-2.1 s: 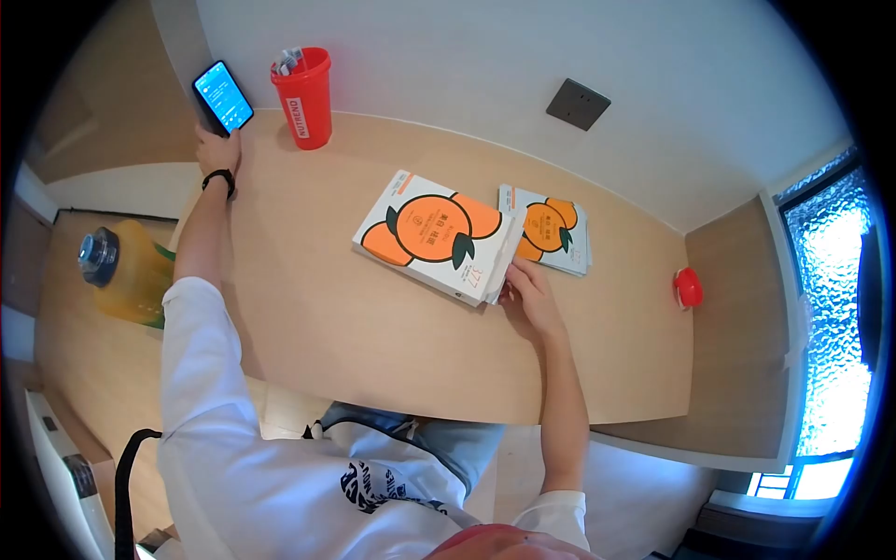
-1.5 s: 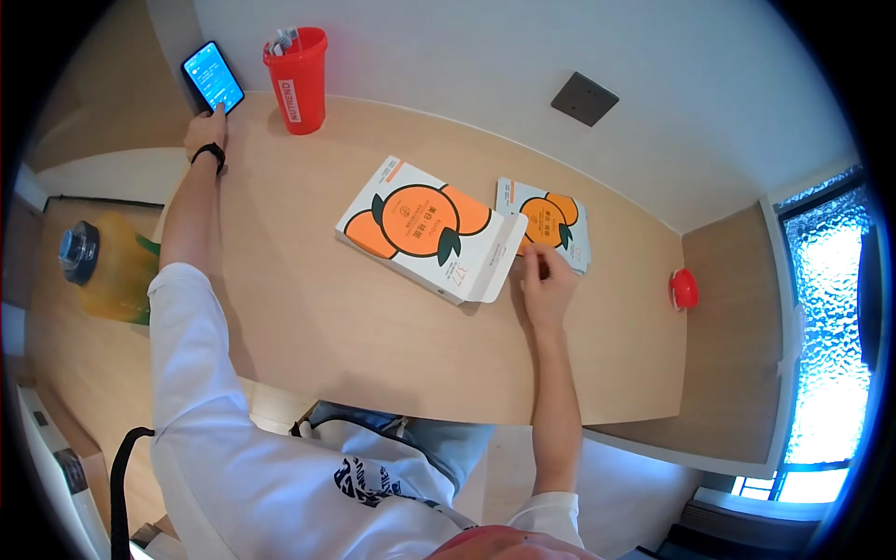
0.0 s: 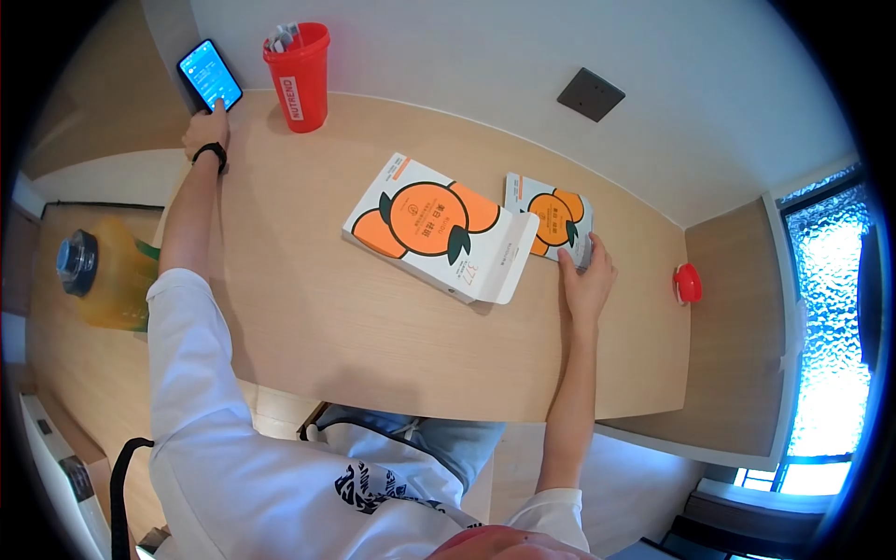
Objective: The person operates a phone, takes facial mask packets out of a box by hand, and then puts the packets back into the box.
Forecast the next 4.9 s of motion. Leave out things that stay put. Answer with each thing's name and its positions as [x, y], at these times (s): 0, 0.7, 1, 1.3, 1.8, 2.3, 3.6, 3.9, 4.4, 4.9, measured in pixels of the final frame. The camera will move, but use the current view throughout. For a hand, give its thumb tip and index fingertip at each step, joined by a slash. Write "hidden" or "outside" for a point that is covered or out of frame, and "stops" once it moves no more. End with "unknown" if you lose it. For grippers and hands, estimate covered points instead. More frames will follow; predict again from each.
orange-print mask packet: [552, 220] [557, 223] [556, 222] [559, 225] [557, 242] [560, 261] [524, 274] [523, 272] hidden hidden
left hand: [222, 98]/[205, 111] [225, 99]/[211, 112] [211, 96]/[209, 111] [195, 103]/[202, 112] [215, 95]/[208, 107] [223, 98]/[213, 107] [219, 98]/[211, 106] [212, 98]/[207, 108] stops
right hand: [562, 254]/[594, 237] [581, 253]/[607, 239] [582, 252]/[602, 238] [588, 252]/[597, 241] [582, 255]/[583, 246] [589, 266]/[585, 262] [518, 269]/[511, 261] [513, 270]/[509, 271] [509, 265]/[506, 263] [510, 259]/[502, 265]

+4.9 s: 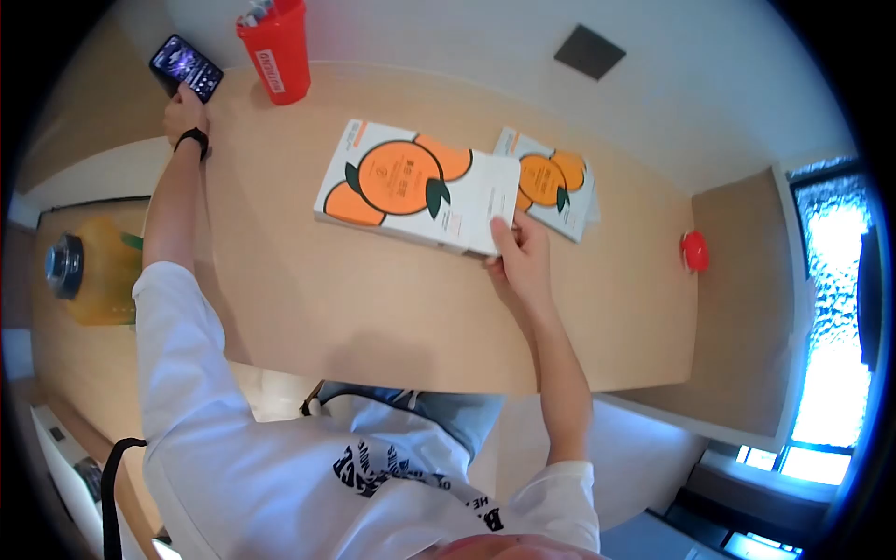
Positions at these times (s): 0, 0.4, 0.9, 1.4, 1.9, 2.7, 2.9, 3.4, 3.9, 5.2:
white mask box with orange print: [407, 185] [417, 184] [417, 184] [424, 193] [402, 184] [405, 181] [402, 180] [389, 163] [414, 190] [405, 192]
orange-print mask packet: [547, 183] [545, 181] [545, 186] [545, 186] [544, 185] [538, 197] [536, 193] [503, 193] [494, 234] hidden
orange-print mask packet: hidden hidden hidden hidden hidden hidden hidden [589, 191] [589, 191] [542, 183]
left hand: [184, 87]/[183, 98] [189, 81]/[179, 96] [284, 105]/[278, 96] [496, 210]/[507, 191] [489, 156]/[488, 155] [470, 179]/[478, 164] [470, 172]/[478, 162] [457, 151]/[464, 140] [490, 207]/[500, 194] [188, 76]/[182, 87]
right hand: [494, 220]/[486, 226] [573, 212]/[605, 205] [577, 217]/[606, 200] [557, 220]/[589, 206] [570, 213]/[592, 198] [584, 213]/[586, 197] [576, 213]/[579, 197] [541, 220]/[543, 199] [484, 235]/[509, 194] [571, 212]/[578, 207]

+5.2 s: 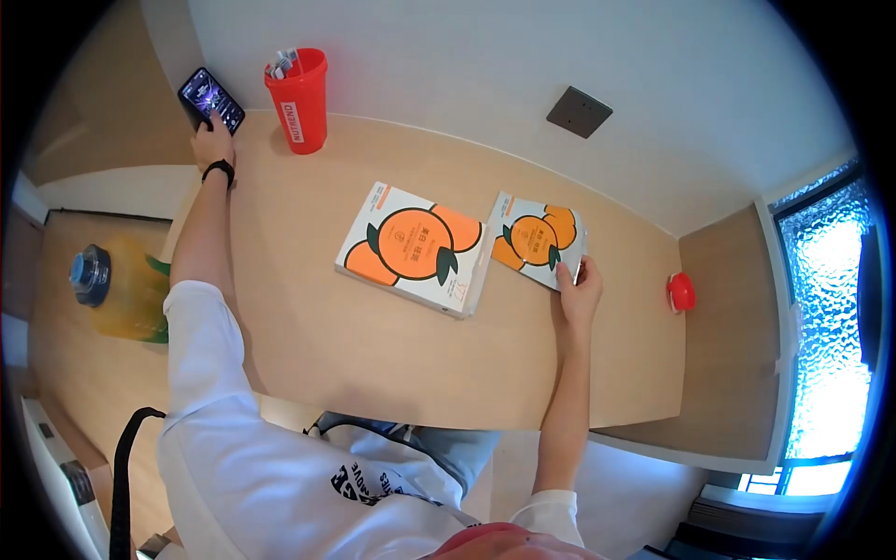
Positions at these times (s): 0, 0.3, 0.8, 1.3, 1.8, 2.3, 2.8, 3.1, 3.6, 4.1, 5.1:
orange-print mask packet: [536, 241] [537, 248] [535, 276] [520, 266] [504, 268] [498, 258] [501, 256] [503, 251] [501, 262] stops
orange-print mask packet: hidden hidden [540, 232] [540, 232] [540, 232] [540, 232] [540, 232] [540, 232] [540, 232] [542, 236] [597, 251]
left hand: [217, 112]/[209, 121] [223, 115]/[213, 124] [232, 116]/[216, 125] [231, 116]/[214, 126] [237, 119]/[214, 126] [236, 120]/[214, 128] [233, 123]/[211, 133] [231, 121]/[211, 131] [226, 120]/[210, 131] [224, 119]/[210, 129] [369, 219]/[353, 182]
right hand: [563, 266]/[568, 260] [564, 264]/[566, 256] [566, 280]/[564, 275] [546, 270]/[543, 260] [503, 273]/[504, 271] [471, 282]/[491, 252] [489, 274]/[498, 252] [494, 274]/[501, 263] [524, 266]/[528, 269] [558, 274]/[582, 258] [597, 262]/[606, 256]

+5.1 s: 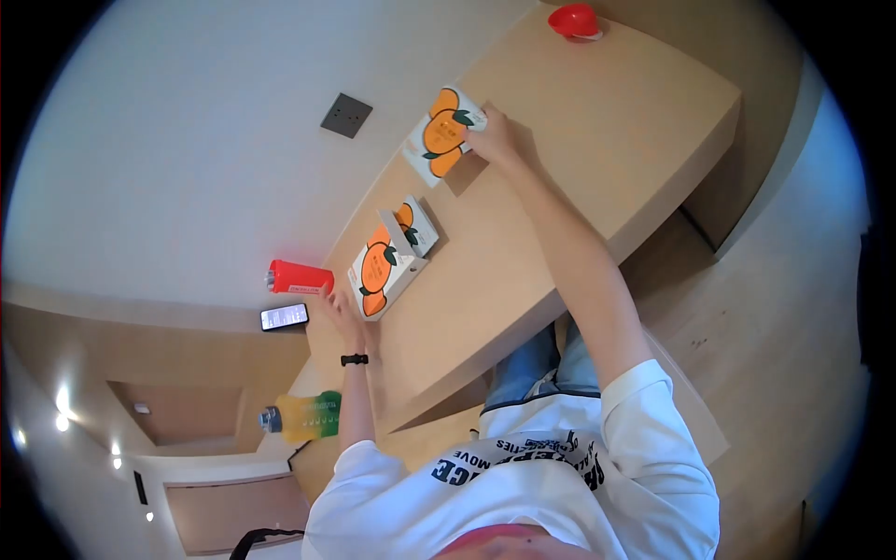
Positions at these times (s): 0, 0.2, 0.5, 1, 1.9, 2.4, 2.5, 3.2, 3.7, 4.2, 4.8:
white mask box with orange print: [384, 266] [383, 265] [382, 265] [384, 262] [386, 261] [387, 257] [387, 256] [390, 266] [366, 253] [353, 262] [318, 247]
orange-print mask packet: [444, 133] [433, 184] [412, 216] [425, 203] [418, 233] hidden hidden hidden hidden hidden hidden
left hand: [337, 292]/[324, 286] [356, 277]/[340, 271] [369, 276]/[347, 273] [359, 282]/[338, 281] [362, 285]/[334, 282] [364, 286]/[337, 280] [365, 289]/[332, 281] [351, 294]/[335, 278] [343, 291]/[347, 280] [320, 304]/[331, 284] [267, 273]/[274, 254]
right hand: [462, 132]/[473, 115] [456, 167]/[454, 143] [418, 210]/[425, 191] [450, 173]/[450, 173] [414, 248]/[413, 224] [406, 245]/[393, 238] [402, 243]/[395, 237] [384, 254]/[380, 227] [378, 273]/[373, 255] [405, 171]/[398, 192] [397, 198]/[383, 215]

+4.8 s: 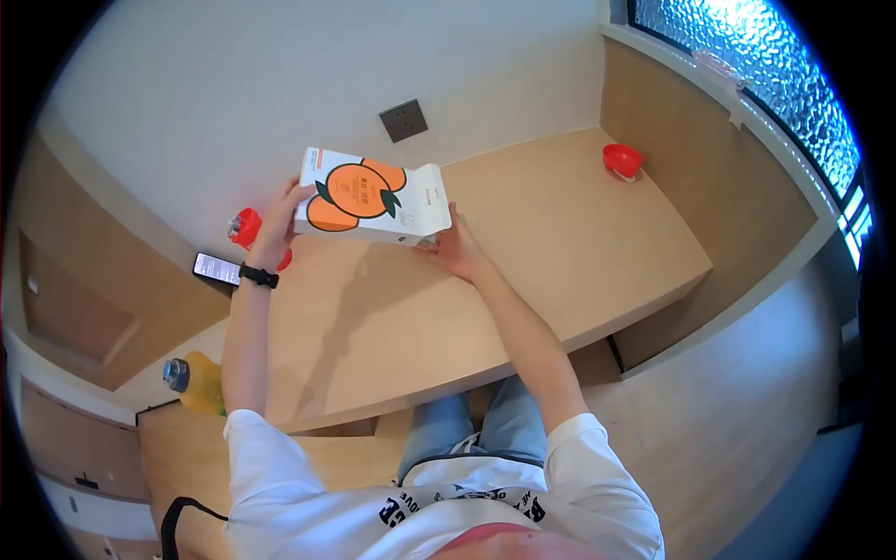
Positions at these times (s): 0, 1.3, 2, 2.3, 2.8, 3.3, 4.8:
white mask box with orange print: [367, 196] [330, 238] [353, 240] [348, 240] [348, 240] [324, 238] [351, 240]
orange-print mask packet: hidden [461, 224] [466, 217] [442, 226] [423, 208] hidden hidden
left hand: [311, 185]/[314, 176] [298, 274]/[306, 253] [308, 267]/[323, 257] [307, 264]/[317, 257] [308, 262]/[321, 255] [300, 269]/[312, 257] [308, 264]/[323, 256]
right hand: [456, 199]/[423, 207] [480, 215]/[491, 199] [491, 197]/[499, 184] [464, 214]/[462, 213] [446, 204]/[443, 203] [442, 206]/[465, 186] [450, 198]/[445, 194]

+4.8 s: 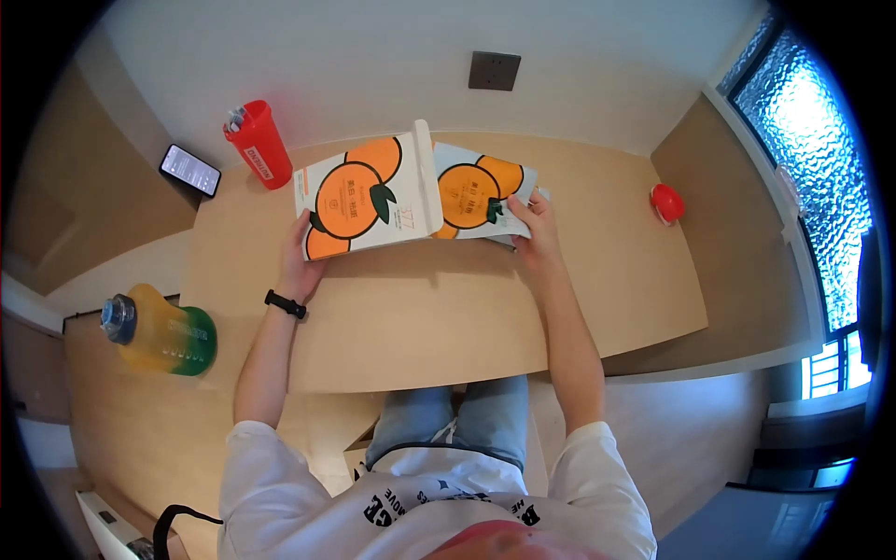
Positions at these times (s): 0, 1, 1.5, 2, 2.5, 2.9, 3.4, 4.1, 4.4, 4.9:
white mask box with orange print: [364, 195] [373, 207] [341, 189] [355, 194] [350, 193] [354, 192] [373, 202] [319, 173] [347, 181] [350, 185]
orange-print mask packet: hidden [494, 204] [487, 204] [478, 208] [471, 177] [496, 171] [479, 192] hidden hidden hidden
orange-print mask packet: hidden hidden hidden hidden hidden [470, 214] [482, 210] [497, 205] stops
right hand: [513, 196]/[507, 186] [452, 239]/[451, 218] [518, 212]/[553, 179] [514, 209]/[512, 198] [516, 195]/[506, 185] [528, 191]/[521, 186] [506, 199]/[497, 194] [513, 216]/[546, 192] [519, 221]/[549, 187] [536, 198]/[550, 183]

